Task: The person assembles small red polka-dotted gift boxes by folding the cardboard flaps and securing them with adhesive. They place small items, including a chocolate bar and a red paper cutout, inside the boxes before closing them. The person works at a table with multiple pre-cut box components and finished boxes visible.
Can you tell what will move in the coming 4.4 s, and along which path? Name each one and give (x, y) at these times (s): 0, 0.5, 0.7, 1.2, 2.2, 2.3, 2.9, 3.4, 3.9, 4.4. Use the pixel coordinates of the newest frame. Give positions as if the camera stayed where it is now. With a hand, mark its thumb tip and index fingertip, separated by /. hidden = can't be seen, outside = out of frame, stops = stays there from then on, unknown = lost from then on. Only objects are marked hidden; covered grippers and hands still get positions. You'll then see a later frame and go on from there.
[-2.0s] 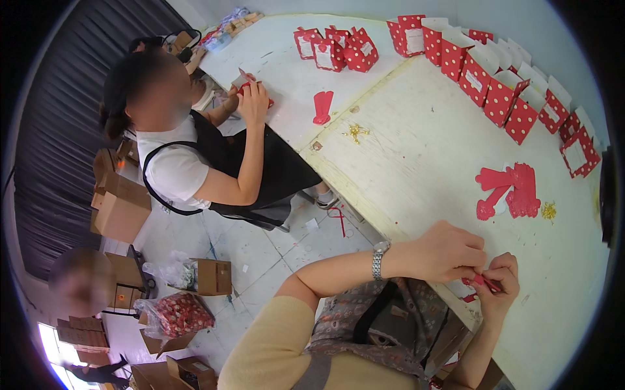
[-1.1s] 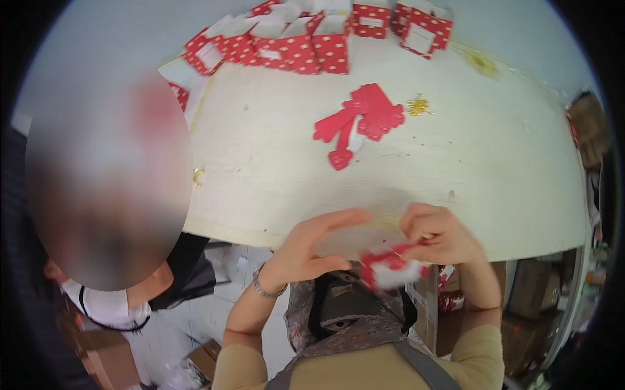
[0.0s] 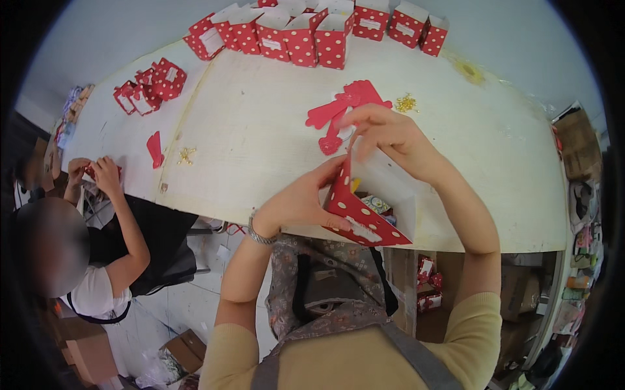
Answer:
red polka-dot gift box: (369, 203) (324, 184) (326, 188) (340, 196) (341, 209) (340, 210) (329, 222) (272, 202) (261, 204) (270, 207)
red paper strip with heart end: hidden hidden hidden hidden hidden hidden hidden hidden (313, 138) (327, 93)
left hand: (350, 230)/(350, 155) (306, 206)/(280, 169) (302, 203)/(288, 176) (315, 176)/(318, 184) (320, 181)/(320, 165) (321, 188)/(323, 173) (284, 172)/(286, 167) (235, 182)/(232, 177) (220, 181)/(211, 182) (231, 182)/(227, 179)
right hand: (367, 149)/(372, 148) (335, 211)/(363, 175) (336, 220)/(364, 185) (352, 184)/(363, 177) (355, 193)/(352, 194) (355, 197)/(352, 199) (318, 196)/(317, 194) (268, 218)/(258, 194) (305, 152)/(307, 146) (325, 154)/(322, 140)

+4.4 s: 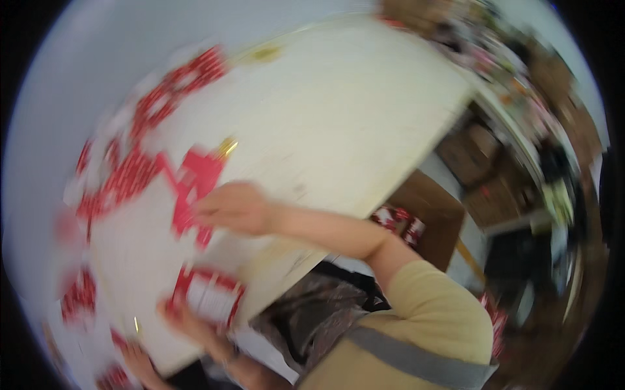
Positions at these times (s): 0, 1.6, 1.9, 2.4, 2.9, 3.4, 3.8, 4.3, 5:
red polka-dot gift box: (208, 296) (240, 280) (239, 280) (242, 272) (244, 269) (237, 273) (236, 276) (235, 277) (243, 272)
red paper strip with heart end: (176, 177) (230, 268) (236, 270) (270, 285) (273, 294) (244, 288) (232, 280) (235, 274) (249, 286)
left hand: (175, 295)/(171, 294) (233, 277)/(223, 275) (233, 278)/(224, 276) (242, 282)/(241, 281) (247, 284)/(241, 284) (230, 282)/(225, 281) (227, 281)/(223, 279) (228, 279)/(224, 279) (248, 281)/(236, 280)
right hand: (212, 224)/(200, 216) (249, 279)/(243, 272) (249, 281)/(243, 273) (261, 283)/(250, 275) (264, 289)/(254, 279) (253, 287)/(243, 279) (250, 286)/(242, 280) (248, 284)/(240, 277) (256, 284)/(248, 277)

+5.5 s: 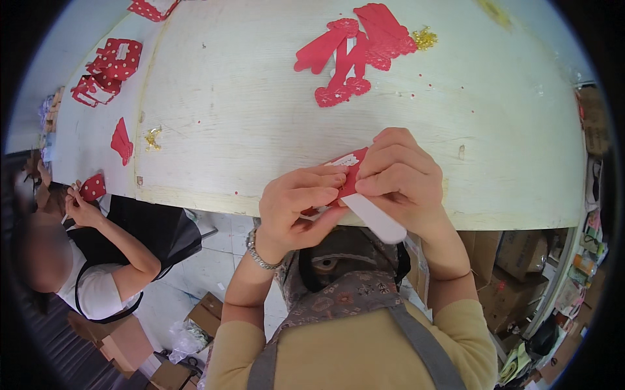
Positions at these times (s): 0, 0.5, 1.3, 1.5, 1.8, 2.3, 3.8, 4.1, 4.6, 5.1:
red polka-dot gift box: (344, 175) (345, 180) (337, 185) (342, 184) (340, 178) (337, 177) (338, 182) (334, 184) (342, 189) (341, 189)
red paper strip with heart end: (371, 216) (362, 210) (337, 183) (324, 199) (319, 199) (317, 200) (343, 222) (347, 222) (352, 218) (352, 218)
left hand: (345, 199)/(333, 190) (338, 197)/(329, 195) (305, 171)/(332, 151) (307, 190)/(327, 167) (303, 187)/(320, 172) (305, 197)/(307, 184) (339, 210)/(339, 203) (338, 210)/(340, 206) (342, 205)/(338, 203) (338, 210)/(335, 204)
right hand: (348, 195)/(364, 186) (348, 198)/(356, 184) (344, 198)/(361, 189) (335, 212)/(353, 202) (332, 214)/(349, 203) (337, 213)/(356, 200) (363, 215)/(352, 200) (365, 211)/(345, 190) (358, 213)/(358, 203) (355, 212)/(357, 203)

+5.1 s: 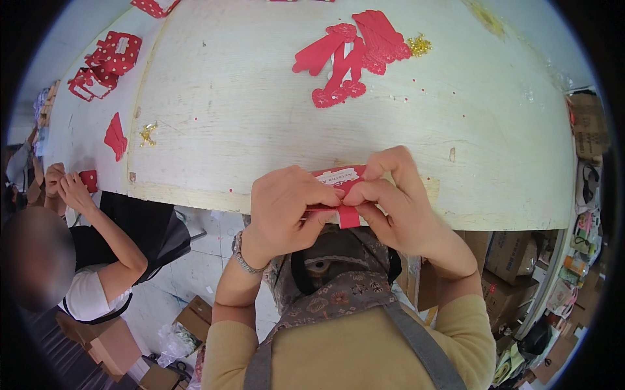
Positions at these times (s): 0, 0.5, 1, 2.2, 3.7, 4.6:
red polka-dot gift box: hidden outside outside outside (344, 156) (342, 155)
left hand: (334, 207)/(332, 200) (333, 203)/(328, 200) (332, 204)/(332, 198) (336, 173)/(329, 141) (294, 154)/(297, 136) (304, 178)/(299, 164)
right hand: (351, 209)/(354, 199) (349, 217)/(352, 199) (353, 213)/(357, 200) outside (354, 163)/(379, 136) (354, 174)/(381, 143)

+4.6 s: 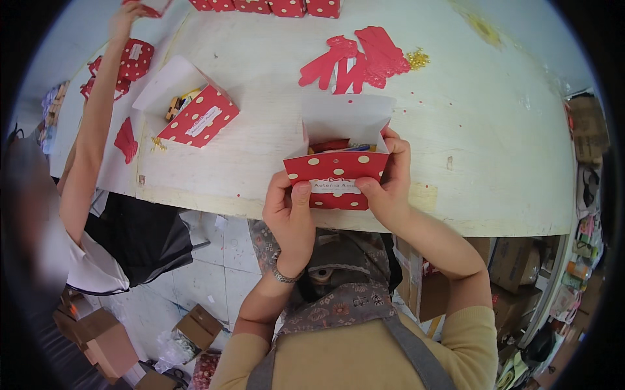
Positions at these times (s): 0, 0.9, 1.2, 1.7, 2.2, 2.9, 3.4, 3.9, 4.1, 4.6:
red polka-dot gift box: (341, 161) (347, 173) (342, 182) (344, 176) (350, 187) (344, 187) (312, 158) (311, 160) (322, 153) (332, 159)
red paper strip with heart end: hidden hidden hidden hidden hidden hidden hidden (377, 71) (417, 78) (304, 93)
left hand: (306, 183)/(302, 171) (309, 139)/(315, 137) (318, 146)/(319, 148) (321, 145)/(315, 127) (324, 157)/(326, 152) (320, 161)/(316, 158) (312, 190)/(284, 151) (283, 133)/(273, 130) (300, 112)/(292, 107) (316, 125)/(309, 107)
right hand: (352, 179)/(378, 151) (367, 150)/(374, 158) (365, 156)/(373, 167) (365, 148)/(355, 133) (372, 155)/(359, 149) (372, 156)/(363, 156) (327, 207)/(305, 184) (365, 100)/(382, 94) (365, 115)/(370, 113) (335, 131)/(348, 113)

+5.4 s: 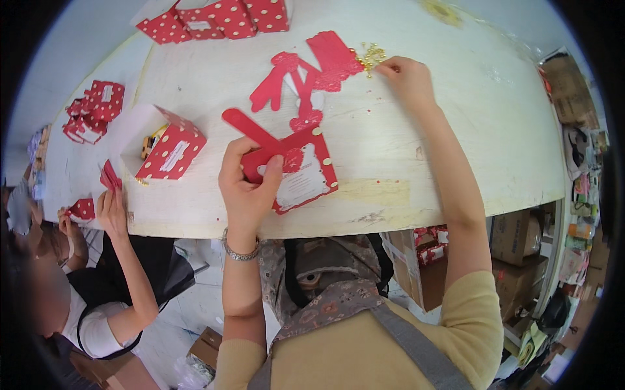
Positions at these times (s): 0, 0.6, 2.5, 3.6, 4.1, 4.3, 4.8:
red polka-dot gift box: (296, 171) (295, 174) (299, 179) (292, 183) stops
red paper strip with heart end: (259, 135) (303, 171) (273, 154) (314, 206) (285, 199) (279, 203) (278, 207)
left hand: (279, 157)/(265, 140) (285, 160)/(284, 151) (284, 171)/(283, 162) (264, 204)/(270, 198) (272, 197)/(280, 177) (266, 202)/(274, 184) (266, 204)/(269, 198)
right hand: (384, 68)/(385, 66) (303, 169)/(309, 158) (305, 178)/(313, 169) (307, 200)/(317, 177) (295, 218)/(311, 194) (297, 216)/(311, 195) (295, 223)/(312, 198)

